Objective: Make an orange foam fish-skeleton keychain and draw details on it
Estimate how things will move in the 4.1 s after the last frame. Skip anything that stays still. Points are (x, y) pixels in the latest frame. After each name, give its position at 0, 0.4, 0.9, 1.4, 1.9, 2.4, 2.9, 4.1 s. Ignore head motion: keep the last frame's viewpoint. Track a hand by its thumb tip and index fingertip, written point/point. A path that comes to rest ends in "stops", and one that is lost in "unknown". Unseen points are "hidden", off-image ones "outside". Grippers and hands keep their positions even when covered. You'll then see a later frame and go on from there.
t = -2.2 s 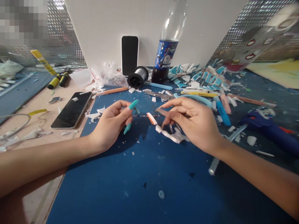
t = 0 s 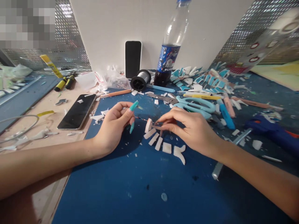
orange and white foam fish skeleton: (160, 143) (161, 139) (161, 139) (161, 139) (159, 139) (160, 140) (159, 134) (150, 141)
left hand: (134, 108)/(134, 108) (134, 107)/(135, 108) (135, 109)/(135, 107) (133, 107)/(134, 107) (139, 109)/(141, 113) (149, 123)/(149, 114) (146, 114)/(146, 109) (144, 115)/(142, 110)
right hand: (161, 124)/(160, 125) (166, 112)/(163, 110) (169, 111)/(166, 107) (164, 114)/(155, 111) (157, 123)/(147, 121) (154, 124)/(155, 134) (164, 117)/(158, 123) (157, 123)/(157, 122)

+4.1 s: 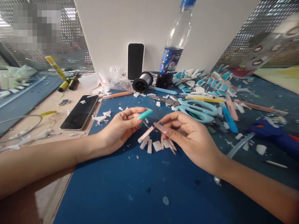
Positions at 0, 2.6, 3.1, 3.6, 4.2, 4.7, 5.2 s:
orange and white foam fish skeleton: (152, 143) (139, 135) (134, 132) stops
light blue scissors: (188, 107) (187, 99) (181, 118) (171, 132) (169, 132) stops
left hand: (147, 117)/(144, 112) (145, 121)/(140, 124) (144, 117)/(137, 119) (139, 112)/(135, 115) stops
right hand: (159, 126)/(159, 125) (195, 103)/(195, 98) (214, 117)/(186, 148) (193, 111)/(191, 162) (191, 117)/(186, 159) (184, 120)/(190, 163) (181, 120)/(193, 162)

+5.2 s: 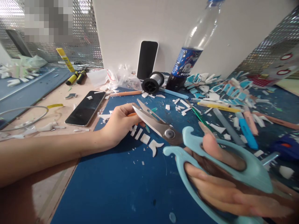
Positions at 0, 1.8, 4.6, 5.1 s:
orange and white foam fish skeleton: (140, 134) (140, 134) (142, 137) (152, 151)
light blue scissors: (186, 146) (191, 148) (206, 109) (217, 122)
left hand: (148, 116)/(146, 117) (147, 116)/(141, 118) (153, 113)/(147, 119) (164, 136)/(153, 138)
right hand: (202, 131)/(215, 183) (206, 135)/(239, 205) (202, 111)/(214, 115) (201, 116)/(207, 111)

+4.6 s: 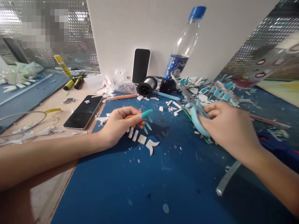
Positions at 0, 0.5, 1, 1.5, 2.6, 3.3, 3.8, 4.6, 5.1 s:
orange and white foam fish skeleton: (137, 136) (145, 147) (158, 154) (157, 147) (152, 142) (151, 143) (152, 149) (152, 148) (143, 140)
light blue scissors: (194, 109) (203, 120) stops
dark blue hot glue gun: (278, 146) (278, 146) (278, 146) (278, 146) (278, 146) (278, 146) (268, 142) (270, 124) (213, 114)
left hand: (146, 114)/(142, 120) (155, 133)/(146, 136) (160, 135)/(158, 137) (162, 133)/(156, 133) (168, 154)/(158, 150) (166, 152)/(160, 151) (159, 148)/(150, 148) (158, 141)/(149, 141) (153, 128)/(147, 131)
right hand: (191, 111)/(201, 114) (188, 116)/(193, 110) (177, 134)/(195, 155) (169, 134)/(184, 156) (164, 143)/(177, 158) (165, 141)/(172, 156) (232, 144)/(244, 131) (277, 135)/(265, 132) (200, 119)/(204, 135)

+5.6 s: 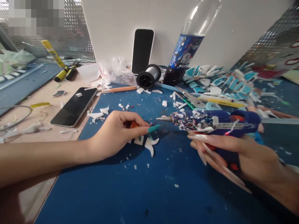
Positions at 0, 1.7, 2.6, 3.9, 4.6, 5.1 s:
orange and white foam fish skeleton: (140, 138) (140, 139) (141, 139) (141, 141) (142, 147) (143, 151)
dark blue hot glue gun: hidden hidden (218, 125) hidden outside (298, 141)
left hand: (150, 128)/(146, 133) (151, 128)/(144, 135) (150, 130)/(145, 136) (154, 130)/(147, 133) (156, 136)/(146, 135) (158, 138)/(147, 135)

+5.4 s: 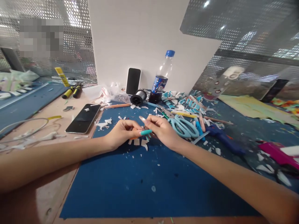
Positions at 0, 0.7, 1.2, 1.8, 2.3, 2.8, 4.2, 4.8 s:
orange and white foam fish skeleton: (137, 141) (139, 138) (141, 138) (142, 142) (142, 144) stops
left hand: (145, 133)/(141, 132) (144, 131)/(142, 131) (144, 134)/(143, 134) (145, 138)/(143, 139) (144, 142)/(141, 142) (145, 143)/(142, 144) stops
right hand: (143, 119)/(151, 129) (152, 117)/(156, 126) (149, 120)/(151, 123) (146, 127)/(146, 124) (145, 129)/(145, 126) (144, 130)/(144, 127) (145, 132)/(139, 117) (145, 131)/(139, 117)

